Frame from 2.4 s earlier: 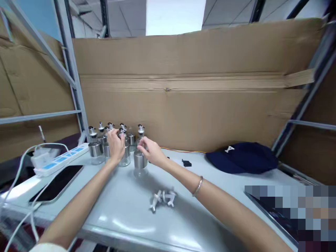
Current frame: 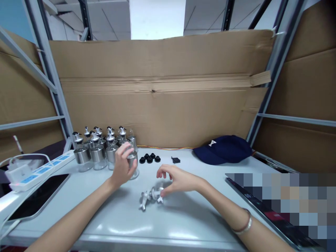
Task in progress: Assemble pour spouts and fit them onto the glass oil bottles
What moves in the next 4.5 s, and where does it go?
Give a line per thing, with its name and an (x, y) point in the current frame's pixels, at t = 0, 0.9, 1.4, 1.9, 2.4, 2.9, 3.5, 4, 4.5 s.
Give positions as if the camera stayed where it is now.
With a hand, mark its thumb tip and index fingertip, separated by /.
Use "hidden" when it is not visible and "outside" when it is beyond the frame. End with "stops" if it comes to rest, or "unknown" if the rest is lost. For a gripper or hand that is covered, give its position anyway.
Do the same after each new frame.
silver pour spout: (160, 195) (168, 173) (159, 169) (157, 170) (161, 167) (153, 166) (154, 168) (159, 169) (160, 172)
small black spout cap: hidden hidden hidden hidden hidden (182, 175) (182, 174) (167, 164) (163, 170)
left hand: (134, 160)/(134, 150) (166, 176)/(167, 176) (162, 171)/(162, 170) (163, 171)/(157, 170) (158, 166)/(159, 164) (155, 160)/(153, 161) (156, 161)/(155, 163) (162, 168)/(162, 168) (164, 171)/(164, 172)
right hand: (161, 198)/(158, 181) (165, 167)/(166, 171) (162, 167)/(162, 167) (160, 170)/(161, 169) (165, 165)/(160, 163) (181, 161)/(177, 163) (187, 177)/(187, 178) (166, 167)/(163, 164) (164, 171)/(160, 169)

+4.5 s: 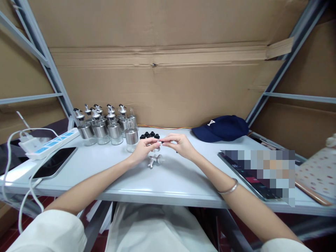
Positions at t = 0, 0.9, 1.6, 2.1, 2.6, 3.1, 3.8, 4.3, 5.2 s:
silver pour spout: (158, 144) (159, 147) (159, 150) (170, 132) (171, 130) (174, 135) (168, 134) (164, 137) (167, 139)
black rubber stopper: hidden hidden hidden (154, 135) (160, 135) (165, 140) (161, 136) (161, 137) (165, 137)
left hand: (162, 143)/(162, 146) (162, 146)/(160, 149) (162, 146)/(159, 150) (155, 135)/(157, 131) (161, 133)/(162, 134) (164, 141)/(162, 138) (162, 139)/(160, 134) (161, 140)/(159, 135) (164, 141)/(165, 137)
right hand: (161, 143)/(159, 142) (163, 145)/(161, 144) (162, 144)/(162, 144) (174, 129)/(177, 130) (177, 130)/(176, 124) (177, 134)/(174, 130) (169, 133)/(170, 130) (166, 138)/(166, 136) (169, 135)/(168, 135)

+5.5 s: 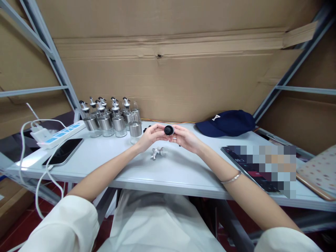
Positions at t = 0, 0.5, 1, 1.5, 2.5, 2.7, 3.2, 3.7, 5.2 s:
silver pour spout: (170, 132) (168, 131) (169, 132) (168, 135) (167, 129) (165, 129) (163, 129) (163, 131) (168, 128)
black rubber stopper: (168, 130) (167, 130) (168, 133) (167, 138) (167, 134) (165, 134) (163, 134) (163, 134) (167, 134)
black spout lever: hidden hidden hidden hidden hidden hidden (177, 132) (181, 137) (169, 124)
left hand: (166, 132)/(166, 130) (167, 131)/(164, 128) (168, 135)/(165, 132) (168, 142)/(163, 135) (168, 140)/(168, 130) (168, 139)/(167, 130) (165, 138)/(167, 130) (168, 138)/(166, 130) (169, 138)/(167, 122)
right hand: (171, 129)/(170, 130) (171, 129)/(168, 127) (168, 136)/(171, 131) (170, 142)/(171, 136) (168, 138)/(170, 134) (168, 134)/(168, 133) (184, 135)/(177, 133) (185, 137)/(181, 138) (172, 130)/(168, 126)

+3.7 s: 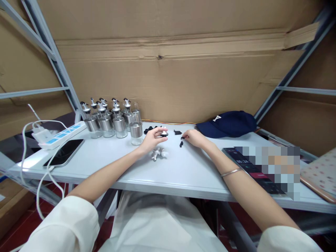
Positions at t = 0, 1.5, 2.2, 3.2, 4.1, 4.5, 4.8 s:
glass oil bottle with steel sleeve: (136, 130) (136, 130) (136, 130) (136, 130) (136, 130) (138, 130) (155, 132)
silver pour spout: (164, 132) (168, 129) (168, 129) (167, 131) (169, 129) (171, 126) (177, 121)
black rubber stopper: (164, 135) (168, 135) (167, 136) (166, 137) (167, 135) (169, 131) (174, 127)
black spout lever: (182, 138) (170, 125) (169, 124) (168, 126) (170, 124) (172, 119) (178, 115)
left hand: (169, 139)/(167, 130) (170, 139)/(168, 122) (169, 137)/(167, 121) (169, 137)/(167, 124) (164, 130)/(167, 128) (142, 115)/(139, 110) (160, 118)/(159, 113)
right hand: (186, 138)/(182, 138) (173, 131)/(168, 127) (168, 138)/(169, 126) (169, 137)/(169, 130) (169, 136)/(169, 124) (171, 131)/(168, 127) (176, 126)/(173, 120)

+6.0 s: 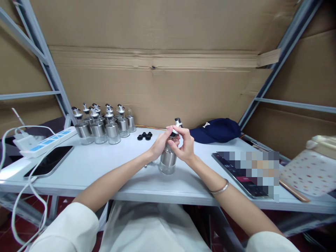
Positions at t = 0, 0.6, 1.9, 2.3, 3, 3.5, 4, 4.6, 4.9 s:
glass oil bottle with steel sleeve: (169, 155) (168, 156) (159, 137) (124, 134) (123, 130) (120, 130) stops
silver pour spout: (177, 127) (174, 128) (154, 110) (121, 116) (118, 115) (116, 114) stops
black rubber stopper: (174, 134) (172, 136) (155, 117) hidden hidden hidden hidden hidden hidden
black spout lever: (178, 120) (175, 121) (152, 103) hidden hidden hidden hidden hidden hidden
left hand: (173, 126)/(177, 139) (170, 128)/(177, 136) (149, 101)/(157, 110) (112, 106)/(121, 114) (127, 128)/(118, 119) (124, 129)/(113, 117) (145, 145)/(152, 143) (155, 162)/(156, 158) (156, 161)/(155, 158)
right hand: (169, 141)/(172, 128) (168, 139)/(170, 132) (187, 134)/(187, 124) (178, 136)/(177, 127) (176, 135)/(173, 130) (174, 134)/(171, 131) (159, 157)/(155, 154) (159, 160)/(159, 159) (163, 157)/(161, 156)

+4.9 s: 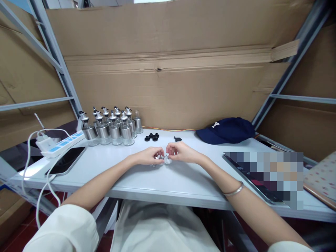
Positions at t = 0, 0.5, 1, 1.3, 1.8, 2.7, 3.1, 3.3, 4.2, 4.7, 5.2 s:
silver pour spout: (167, 159) (166, 147) (165, 147) (163, 147) (162, 147) (160, 146) (163, 149) (163, 149) (166, 150) (166, 151) (166, 144)
small black spout cap: hidden hidden hidden (182, 150) (182, 151) (173, 137) (169, 143) (168, 144) (169, 148) (170, 151) (171, 142)
left hand: (164, 162)/(163, 159) (167, 149)/(165, 152) (167, 145)/(163, 144) (166, 143)/(160, 143) (166, 143)/(161, 145) (164, 141)/(162, 145) (168, 145)/(165, 147) (168, 146)/(164, 149) (168, 150)/(164, 151) (169, 152)/(165, 150) (169, 152)/(168, 146)
right hand: (171, 158)/(168, 156) (169, 149)/(170, 148) (168, 149)/(168, 147) (183, 142)/(180, 145) (185, 152)/(180, 152) (173, 139)/(171, 137) (168, 146)/(169, 143) (168, 146)/(167, 144) (169, 149)/(161, 145) (169, 151)/(164, 149) (172, 141)/(166, 140)

